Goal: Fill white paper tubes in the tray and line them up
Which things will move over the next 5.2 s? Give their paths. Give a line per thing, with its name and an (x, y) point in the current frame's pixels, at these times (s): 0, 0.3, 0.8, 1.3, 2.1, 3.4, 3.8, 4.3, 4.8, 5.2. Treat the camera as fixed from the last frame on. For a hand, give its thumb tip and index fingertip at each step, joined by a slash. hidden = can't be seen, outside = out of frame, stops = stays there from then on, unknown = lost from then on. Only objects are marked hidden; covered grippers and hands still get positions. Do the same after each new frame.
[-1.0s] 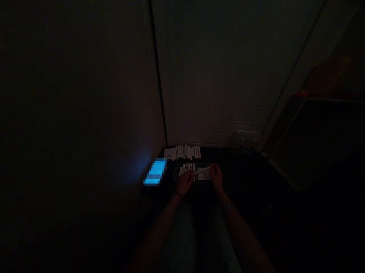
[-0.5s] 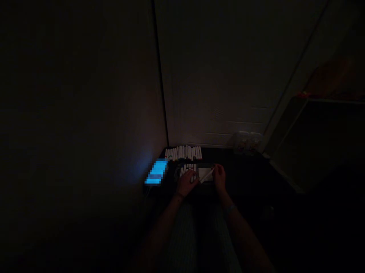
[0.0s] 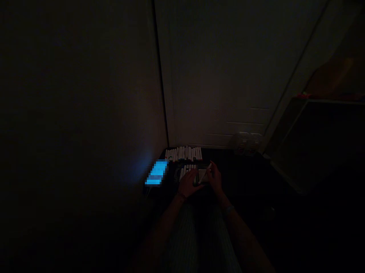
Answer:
white marker-like tube: (206, 172) (203, 169) (198, 172) stops
left hand: (203, 186)/(199, 172) (202, 186)/(199, 172) (202, 186)/(198, 172) (202, 186)/(201, 177) stops
right hand: (209, 170)/(211, 162) (203, 174)/(209, 162) (202, 176)/(201, 169) (203, 175)/(201, 170) (204, 176)/(200, 173) (204, 176)/(200, 174) (204, 175)/(201, 171) (204, 175)/(201, 174) stops

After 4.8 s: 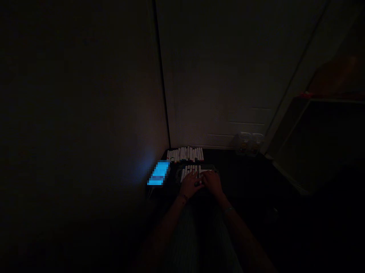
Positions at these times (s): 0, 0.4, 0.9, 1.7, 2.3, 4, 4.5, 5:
right hand: (205, 177)/(202, 175) (205, 177)/(203, 175) (205, 177)/(201, 175) (205, 177)/(202, 174) (205, 177)/(202, 174) (211, 176)/(209, 172) stops

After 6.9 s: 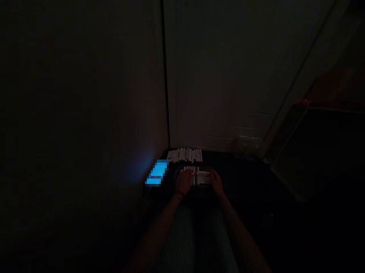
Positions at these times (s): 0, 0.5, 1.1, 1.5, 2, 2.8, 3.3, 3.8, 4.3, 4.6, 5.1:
right hand: (212, 172)/(208, 172) (213, 172)/(208, 170) (211, 173)/(207, 172) (210, 174)/(206, 173) (209, 174)/(206, 174) (208, 174)/(205, 175) (208, 174)/(205, 175) stops

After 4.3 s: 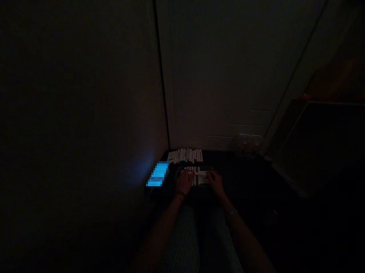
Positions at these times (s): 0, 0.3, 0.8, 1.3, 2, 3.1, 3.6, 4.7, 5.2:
white marker-like tube: (200, 173) (200, 173) (200, 173) (200, 173) (200, 172) (206, 177) (207, 175) (206, 178) (207, 184)
left hand: (193, 174)/(192, 173) (193, 174)/(192, 173) (192, 174)/(191, 173) (193, 174)/(192, 173) (190, 169)/(187, 164) (204, 181)/(204, 177) (203, 179)/(202, 178) (204, 185)/(201, 188) (203, 189)/(203, 190)
right hand: (209, 174)/(206, 175) (208, 174)/(206, 174) (207, 175)/(205, 173) (206, 175)/(205, 174) (204, 177)/(203, 175) (217, 171)/(211, 172) (216, 170)/(212, 171) (211, 174)/(209, 176) (209, 183)/(208, 181)

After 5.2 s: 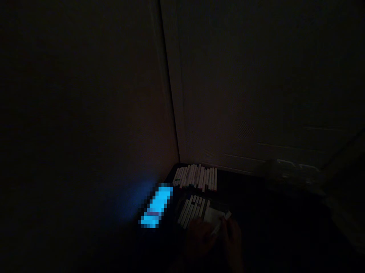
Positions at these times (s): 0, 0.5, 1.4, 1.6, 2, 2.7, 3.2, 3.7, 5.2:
white marker-like tube: (220, 224) (220, 226) (222, 217) stops
left hand: (214, 234)/(214, 234) (214, 238)/(215, 233) (213, 227)/(213, 217) (210, 227)/(211, 216) (213, 235)/(214, 216) (203, 233)/(204, 210) (203, 234)/(204, 212) (215, 226)/(215, 220) (214, 226)/(215, 219)
right hand: (223, 224)/(222, 218) (223, 228)/(223, 221) (228, 214)/(225, 207) (227, 213)/(225, 207) (226, 212)/(224, 206) (227, 212)/(225, 208) (227, 213)/(225, 208) (228, 213)/(226, 208) (232, 214)/(227, 213)

